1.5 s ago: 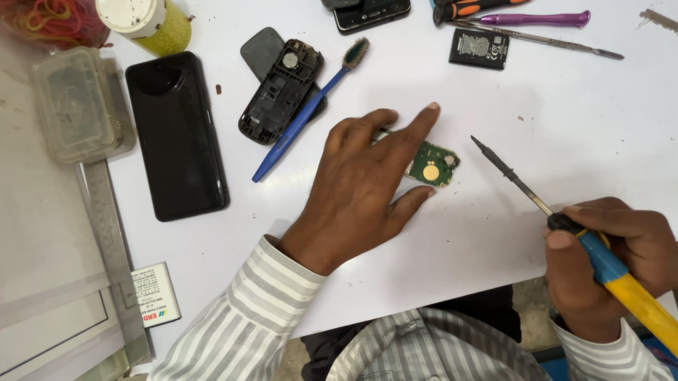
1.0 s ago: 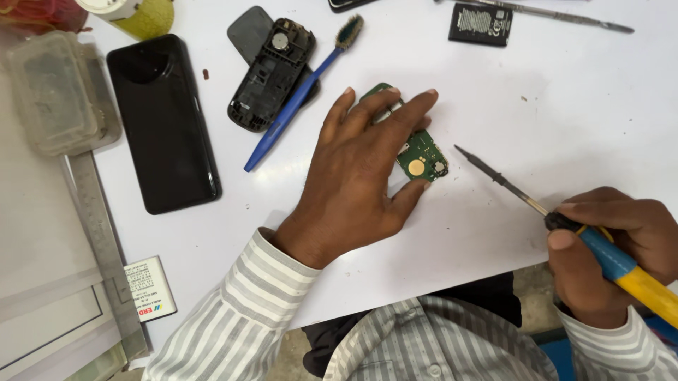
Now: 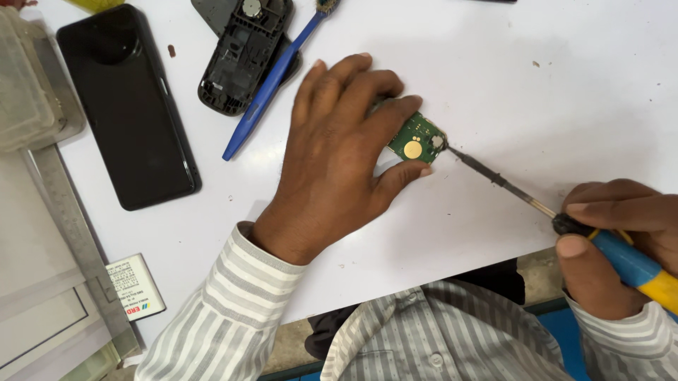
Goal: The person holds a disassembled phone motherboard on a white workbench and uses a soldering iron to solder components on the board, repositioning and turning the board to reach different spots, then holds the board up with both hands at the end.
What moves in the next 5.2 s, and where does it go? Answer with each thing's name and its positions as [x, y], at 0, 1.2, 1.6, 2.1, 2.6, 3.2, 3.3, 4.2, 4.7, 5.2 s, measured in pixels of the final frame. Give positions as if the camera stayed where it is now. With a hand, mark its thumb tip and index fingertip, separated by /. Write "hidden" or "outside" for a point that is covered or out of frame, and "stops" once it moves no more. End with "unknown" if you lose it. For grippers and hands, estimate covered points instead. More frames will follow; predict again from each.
blue and yellow soldering iron: [570, 225] [600, 208] [598, 204] [594, 203] [593, 199] [596, 191] stops
left hand: [424, 174]/[416, 105] [430, 168]/[416, 118] stops
right hand: [560, 231]/[592, 217] [584, 212]/[609, 194] [584, 203]/[600, 192] [577, 202]/[594, 193] [581, 198]/[595, 192] [590, 189]/[597, 186] [590, 188]/[597, 185] [595, 183]/[599, 186] stops

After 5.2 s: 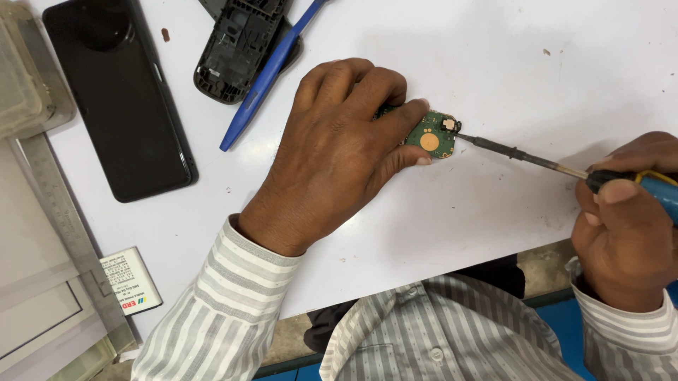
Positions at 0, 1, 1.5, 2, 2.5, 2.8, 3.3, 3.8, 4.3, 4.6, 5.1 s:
green phone motherboard: [422, 132] [416, 131] [397, 128] [411, 131] [382, 108] [380, 103] [390, 92] [419, 115] [396, 94] [404, 99] [409, 99]
blue and yellow soldering iron: [603, 180] [640, 175] [635, 175] [652, 174] [651, 172] [648, 171] [645, 171] [639, 169] stops
left hand: [427, 170]/[424, 114] [426, 176]/[418, 105] [377, 157]/[387, 89] [382, 123]/[380, 118] [390, 122]/[386, 94] [396, 118]/[383, 87] [408, 117]/[390, 89] [405, 128]/[401, 125] [407, 117]/[394, 93] [405, 120]/[405, 81] [394, 111]/[407, 83]
right hand: [606, 176]/[609, 178] [654, 175]/[635, 184] [651, 175]/[636, 187] [668, 175]/[634, 198] [663, 175]/[632, 198] [661, 174]/[627, 194] [659, 170]/[629, 193] [655, 167]/[634, 177] stops

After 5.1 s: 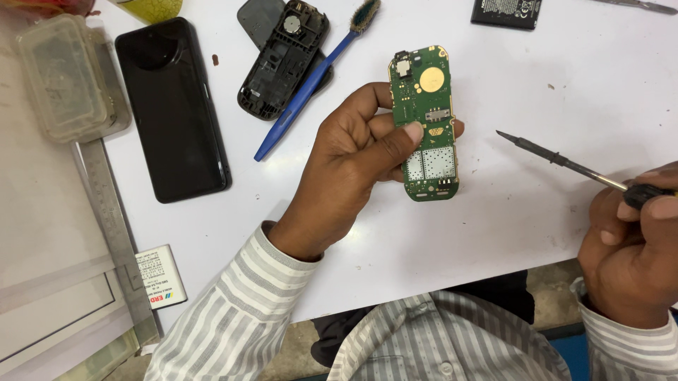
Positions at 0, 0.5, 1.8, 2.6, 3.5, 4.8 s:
green phone motherboard: [426, 123] [428, 137] [433, 151] [431, 136] [437, 140] [415, 143]
left hand: [412, 132]/[424, 108] [422, 155]/[429, 99] [437, 164]/[451, 114] [445, 169]/[433, 132] [466, 192]/[462, 120] [418, 176]/[421, 115]

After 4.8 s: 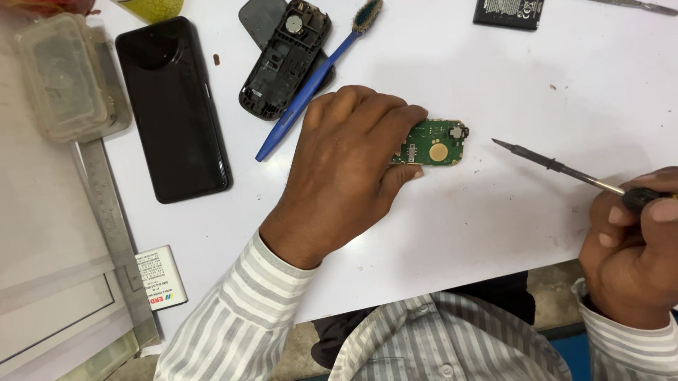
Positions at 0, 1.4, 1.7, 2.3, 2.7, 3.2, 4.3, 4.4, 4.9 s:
green phone motherboard: [417, 143] [440, 164] [437, 164] [434, 171] [434, 172] [434, 166] [428, 166] stops
blue and yellow soldering iron: [638, 199] [657, 202] [643, 198] [638, 209] [638, 207] [664, 214] [637, 211] [630, 213] [618, 228]
left hand: [420, 177]/[424, 115] [433, 195]/[466, 134] [428, 194]/[461, 132] [430, 207]/[461, 141] [430, 208]/[461, 142] [429, 195]/[457, 136] [429, 194]/[438, 148] stops
right hand: [655, 200]/[632, 210] outside/[638, 202] [664, 206]/[629, 203] [647, 220]/[634, 196] [655, 214]/[622, 203] outside/[649, 208] [649, 206]/[638, 203] [642, 210]/[633, 211] [649, 215]/[637, 216]

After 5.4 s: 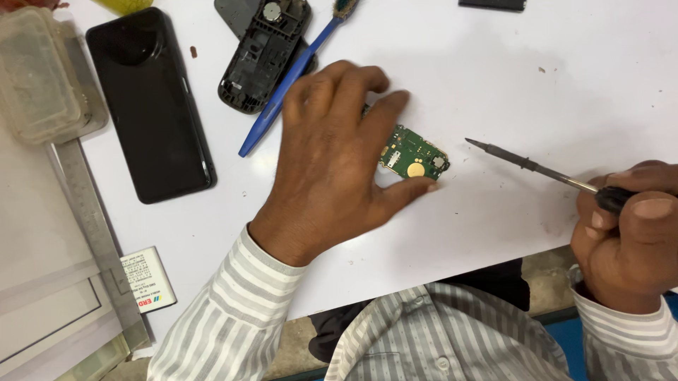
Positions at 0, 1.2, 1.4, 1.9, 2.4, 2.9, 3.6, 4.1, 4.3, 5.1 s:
green phone motherboard: [400, 146] [407, 148] [407, 149] [412, 152] [421, 161] stops
blue and yellow soldering iron: [612, 198] [599, 223] [598, 226] [603, 228] [598, 229] [602, 223] [592, 215] [589, 214] stops
left hand: [428, 191]/[400, 103] [421, 193]/[413, 124] [421, 193]/[413, 124] [422, 195]/[422, 126] [426, 195]/[423, 141] stops
right hand: [636, 198]/[624, 203] [605, 217]/[614, 226] [618, 220]/[609, 216] [622, 230]/[620, 225] [614, 233]/[610, 219] [619, 224]/[614, 221] [609, 215]/[599, 208] [610, 208]/[595, 209] [608, 211]/[592, 217] [612, 215]/[596, 220]

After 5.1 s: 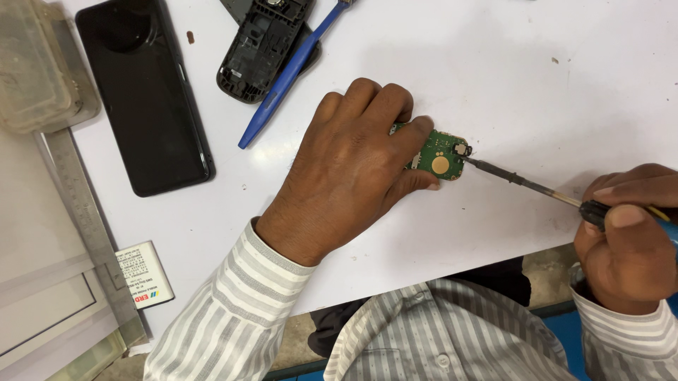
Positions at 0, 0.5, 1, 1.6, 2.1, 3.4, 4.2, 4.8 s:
green phone motherboard: [428, 151] [428, 151] [439, 136] [422, 135] [442, 119] [428, 142] stops
blue and yellow soldering iron: [594, 213] [594, 212] [659, 196] [660, 197] [656, 195] [596, 199] stops
left hand: [434, 195]/[426, 130] [434, 195]/[427, 130] [454, 162]/[414, 136] [420, 111]/[403, 164] [430, 123]/[417, 144] [428, 175]/[432, 119] stops
right hand: [619, 210]/[604, 216] [618, 209]/[602, 213] outside/[643, 197] outside/[641, 193] outside/[640, 190] [612, 195]/[608, 197] [616, 184]/[614, 194] [614, 185]/[610, 190]

